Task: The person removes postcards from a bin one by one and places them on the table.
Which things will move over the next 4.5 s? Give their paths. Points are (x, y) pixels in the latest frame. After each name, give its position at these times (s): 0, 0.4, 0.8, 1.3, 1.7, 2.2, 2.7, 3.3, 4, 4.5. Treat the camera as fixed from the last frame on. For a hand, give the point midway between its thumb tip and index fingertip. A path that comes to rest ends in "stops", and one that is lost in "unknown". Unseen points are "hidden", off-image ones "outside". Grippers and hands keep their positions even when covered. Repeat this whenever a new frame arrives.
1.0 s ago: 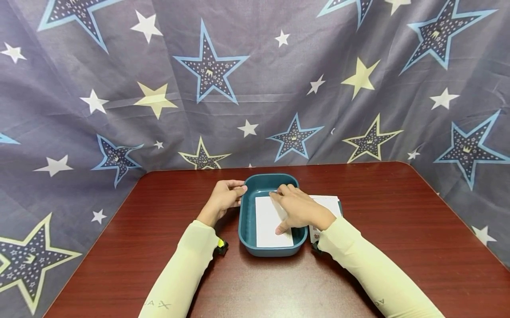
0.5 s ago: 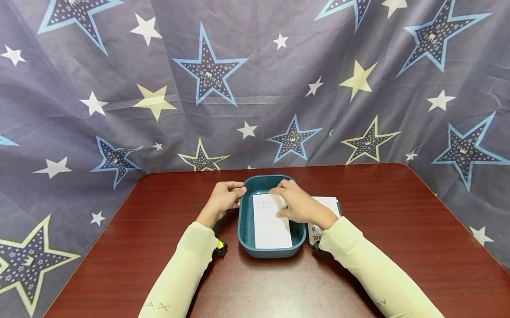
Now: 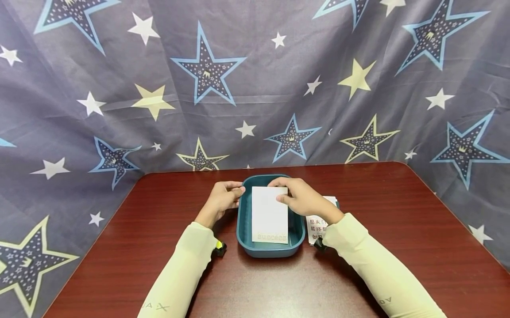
white postcard with faint writing: (270, 215) (270, 208) (281, 196) (306, 182) (322, 181) (331, 194) (330, 211) (326, 218) stops
right hand: (266, 192) (268, 184) (282, 171) (308, 159) (321, 162) (328, 174) (323, 189) (320, 199) stops

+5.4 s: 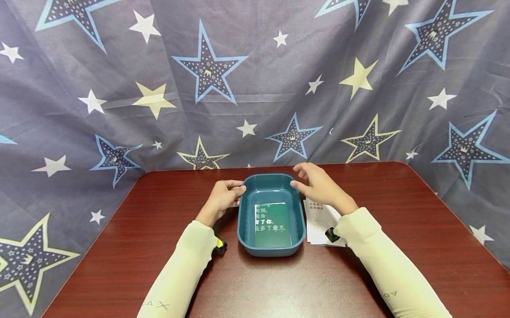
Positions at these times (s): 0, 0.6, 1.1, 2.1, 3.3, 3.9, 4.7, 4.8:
green postcard with silver lettering: (273, 225) (273, 225) (273, 225) (273, 226) (272, 222) (272, 217) (288, 183) (292, 181)
right hand: (286, 177) (265, 191) (259, 205) (262, 219) (262, 208) (267, 193) (295, 163) (300, 159)

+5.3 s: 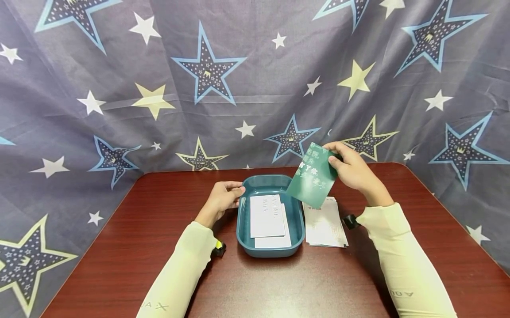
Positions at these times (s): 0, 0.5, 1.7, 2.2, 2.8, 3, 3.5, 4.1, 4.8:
green postcard with silver lettering: (313, 176) (326, 191) (320, 217) (319, 219) (317, 229) stops
right hand: (318, 153) (326, 168) (316, 200) (315, 203) (312, 200) (305, 190) (277, 184) (258, 198) (261, 207)

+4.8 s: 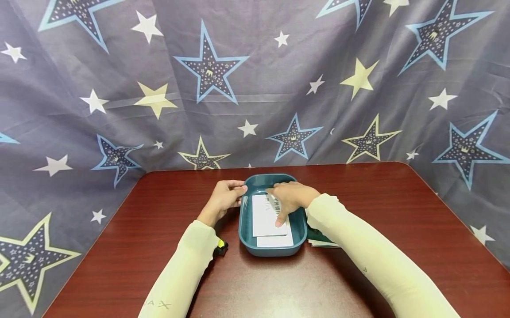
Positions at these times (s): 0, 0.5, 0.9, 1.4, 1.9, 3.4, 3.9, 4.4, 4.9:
white postcard with barcode: (269, 216) (269, 215) (269, 217) (268, 206) (275, 193) (326, 205) (324, 217) (323, 220) (316, 229)
right hand: (263, 206) (263, 206) (261, 202) (265, 185) (277, 172) (322, 184) (317, 198) stops

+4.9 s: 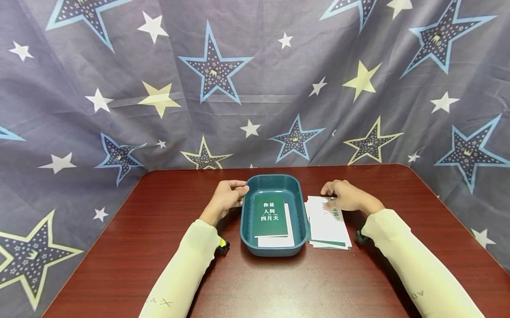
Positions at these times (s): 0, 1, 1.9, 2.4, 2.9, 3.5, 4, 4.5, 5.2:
right hand: (316, 199) (276, 185) (266, 207) (266, 207) (266, 207) (265, 209) (268, 212) (265, 202) (266, 190)

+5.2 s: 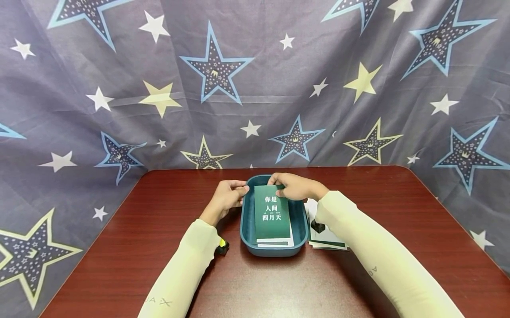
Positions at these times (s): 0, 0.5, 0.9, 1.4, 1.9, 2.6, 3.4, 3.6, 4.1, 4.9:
green postcard with three lines of white characters: (272, 212) (273, 195) (286, 180) (312, 183) (328, 197) (327, 215) (328, 219) stops
right hand: (266, 190) (269, 172) (285, 157) (310, 162) (321, 176) (317, 198) (316, 203) (311, 196) (289, 180) (267, 193)

